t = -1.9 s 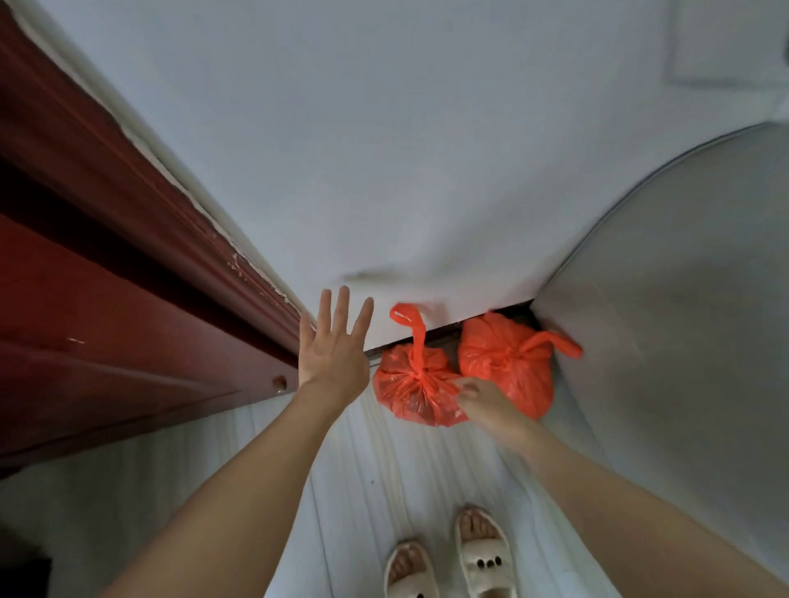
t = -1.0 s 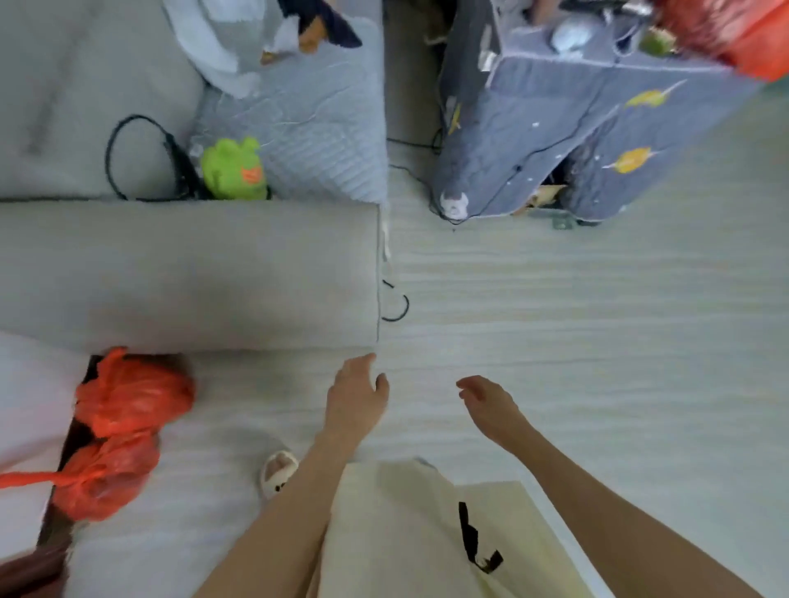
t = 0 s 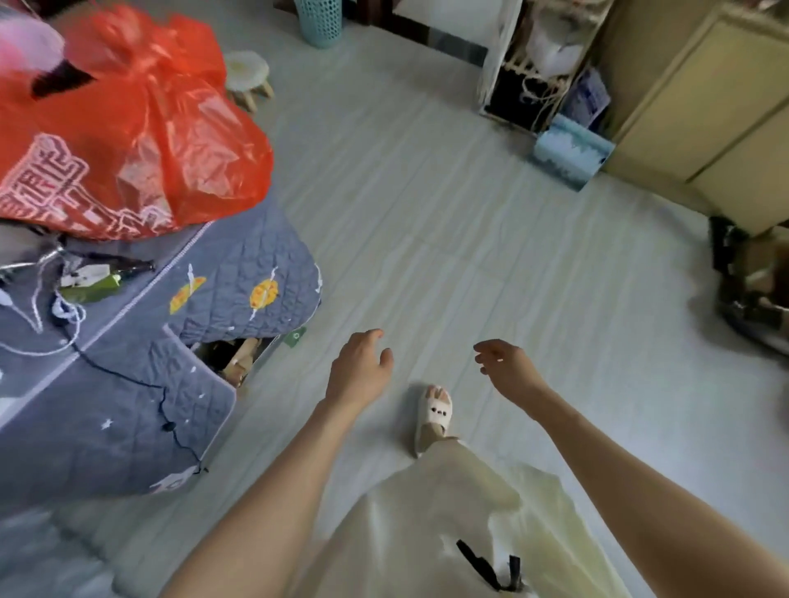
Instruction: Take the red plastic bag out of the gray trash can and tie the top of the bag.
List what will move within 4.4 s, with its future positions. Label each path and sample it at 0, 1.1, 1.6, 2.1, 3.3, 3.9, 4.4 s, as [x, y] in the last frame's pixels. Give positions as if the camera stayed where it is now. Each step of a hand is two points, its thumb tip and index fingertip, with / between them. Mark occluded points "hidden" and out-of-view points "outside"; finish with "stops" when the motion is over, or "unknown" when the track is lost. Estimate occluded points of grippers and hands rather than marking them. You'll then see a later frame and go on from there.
left hand: [385, 351]/[378, 331] outside outside outside outside outside outside
right hand: [486, 356]/[472, 349] outside outside outside outside outside outside

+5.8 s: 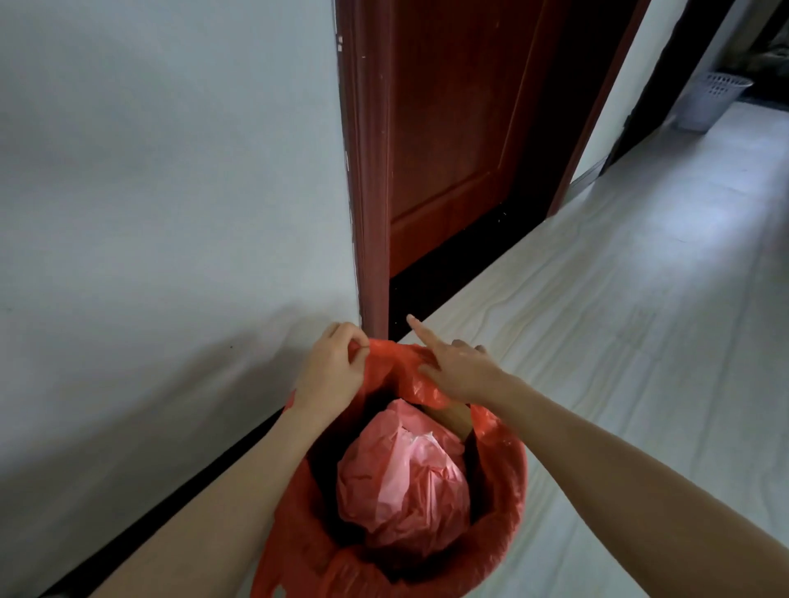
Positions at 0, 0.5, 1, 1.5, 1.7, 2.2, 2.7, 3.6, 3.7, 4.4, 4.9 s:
red plastic bag: [401, 475] [397, 479] [397, 489] [361, 431] [357, 433] [341, 438] [372, 293] outside outside outside outside
left hand: [360, 349]/[363, 347] [365, 379]/[333, 374] [305, 488]/[287, 449] [259, 412]/[241, 415] [263, 408]/[232, 412] [280, 392]/[291, 361] [341, 161]/outside outside outside outside/[723, 386] [727, 488]/[736, 480]
right hand: [418, 363]/[406, 317] [439, 362]/[438, 334] [498, 448]/[512, 427] [448, 388]/[458, 368] [448, 383]/[467, 383] [433, 314]/[402, 298] outside outside outside outside outside

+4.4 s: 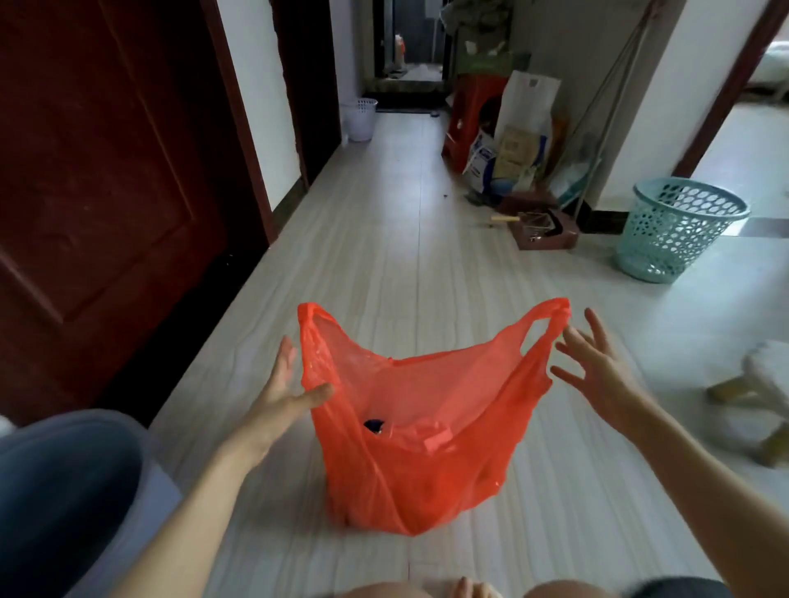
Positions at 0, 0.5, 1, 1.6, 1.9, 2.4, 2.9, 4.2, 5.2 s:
red plastic bag: [419, 438] [417, 435] [417, 431] [420, 432] [414, 433] [413, 444] [415, 442] [412, 463] [401, 462]
left hand: [342, 388]/[300, 335] [366, 390]/[367, 382] [371, 377]/[370, 378] [365, 385]/[372, 380] [355, 368]/[369, 364] [380, 423]/[382, 414] [363, 392]/[380, 405] [382, 413]/[389, 416] [398, 432]/[391, 423]
right hand: [558, 327]/[575, 306] [477, 374]/[478, 357] [490, 363]/[484, 372] [472, 396]/[465, 393] [458, 418]/[452, 420] [462, 379]/[461, 392] [446, 406]/[440, 407] [433, 414]/[436, 414] [406, 413]/[408, 403]

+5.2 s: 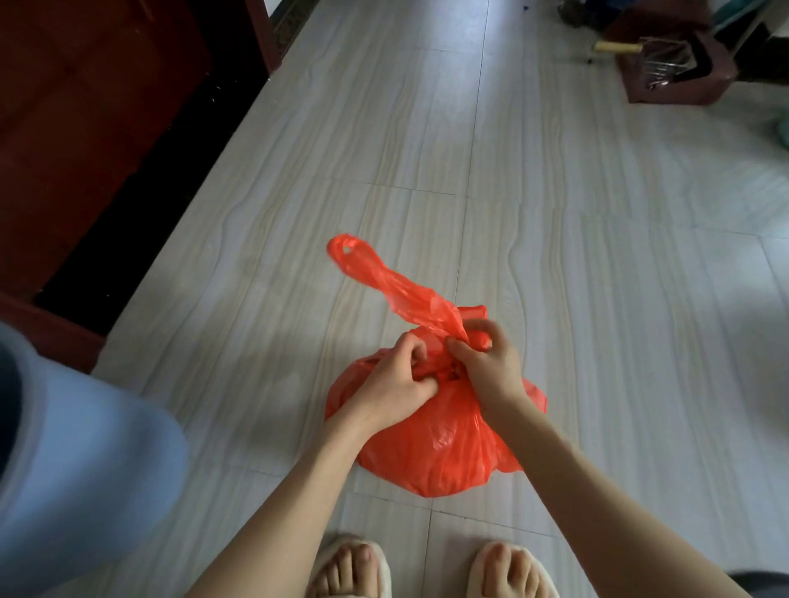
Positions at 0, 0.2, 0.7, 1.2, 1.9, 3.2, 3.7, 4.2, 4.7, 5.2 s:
red plastic bag: [436, 419] [436, 412] [434, 421] [445, 426] [455, 409] [441, 414] [452, 401] [454, 397] [431, 416] [435, 415]
left hand: [434, 371]/[426, 359] [419, 365]/[423, 367] [414, 358]/[421, 347] [443, 381]/[430, 357] [401, 364]/[405, 364] [348, 350]/[360, 379] [385, 397]/[390, 350] [412, 373]/[404, 345] [383, 333]/[376, 332] [456, 355]/[430, 365]
right hand: [449, 343]/[454, 328] [459, 347]/[449, 333] [445, 353]/[461, 371] [455, 361]/[448, 373] [503, 352]/[496, 338] [517, 376]/[511, 361] [537, 366]/[528, 347] [519, 372]/[523, 332] [497, 364]/[506, 357] [494, 347]/[481, 352]

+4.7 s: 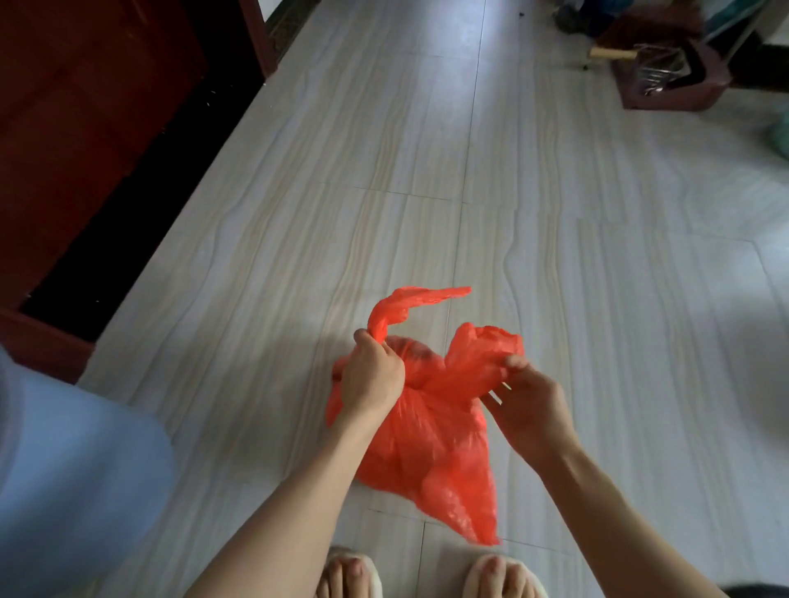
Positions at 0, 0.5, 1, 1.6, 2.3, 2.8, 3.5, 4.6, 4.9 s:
red plastic bag: [425, 425] [428, 425] [433, 470] [443, 416] [409, 402] [390, 429] [394, 397] [388, 422] [389, 422]
left hand: [377, 340]/[369, 339] [451, 363]/[425, 372] [420, 375]/[437, 376] [396, 337]/[418, 340] [404, 378]/[414, 375] [402, 402]/[415, 397] [404, 380]/[401, 354] [415, 388]/[389, 367] [404, 402]/[395, 385]
right hand: [492, 373]/[501, 365] [488, 355]/[475, 361] [522, 358]/[498, 350] [521, 312]/[513, 282] [574, 364]/[554, 343] [474, 366]/[439, 400] [413, 447]/[420, 375] [490, 385]/[460, 365] [503, 389]/[484, 373]

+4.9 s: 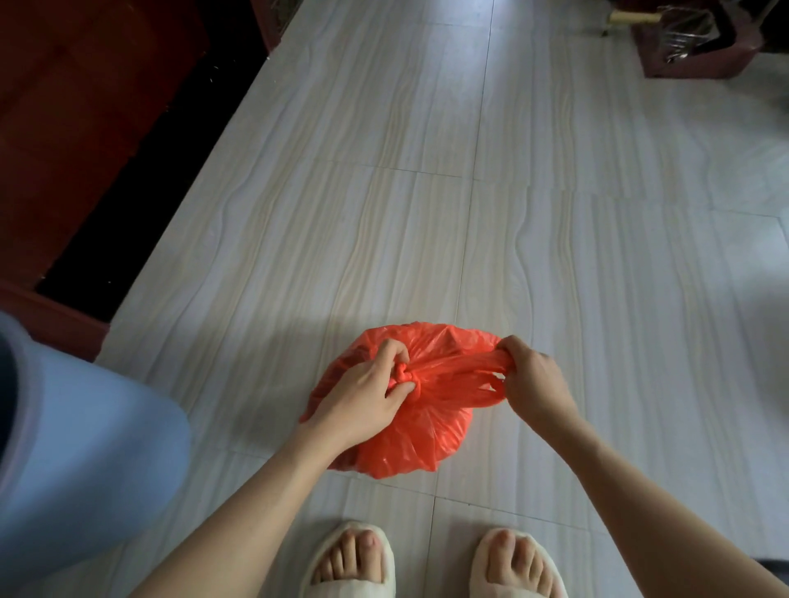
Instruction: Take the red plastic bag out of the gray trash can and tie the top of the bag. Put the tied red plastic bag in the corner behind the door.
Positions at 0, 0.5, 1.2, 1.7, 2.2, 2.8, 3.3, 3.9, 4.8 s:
red plastic bag: [401, 401] [404, 392] [366, 382] hidden hidden hidden hidden hidden hidden
left hand: [416, 381]/[406, 364] [385, 396]/[385, 383] [340, 383]/[333, 382] unknown
right hand: [515, 368]/[495, 352] [572, 375]/[546, 361] [485, 388]/[488, 386] unknown

